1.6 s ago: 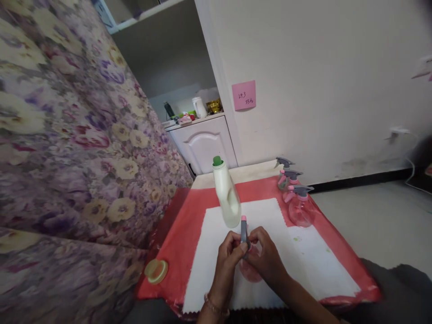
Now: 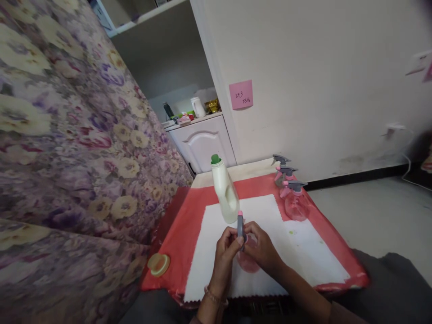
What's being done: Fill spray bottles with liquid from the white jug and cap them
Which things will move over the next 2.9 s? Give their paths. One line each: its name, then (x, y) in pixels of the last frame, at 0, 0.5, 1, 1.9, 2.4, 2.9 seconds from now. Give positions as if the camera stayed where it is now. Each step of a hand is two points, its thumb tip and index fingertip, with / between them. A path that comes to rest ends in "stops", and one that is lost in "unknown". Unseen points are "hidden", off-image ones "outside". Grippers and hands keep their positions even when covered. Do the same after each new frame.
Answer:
left hand: (242, 237)/(243, 237) (242, 237)/(243, 238) (241, 237)/(243, 237) (242, 237)/(244, 236) (236, 237)/(241, 232) (244, 249)/(244, 237)

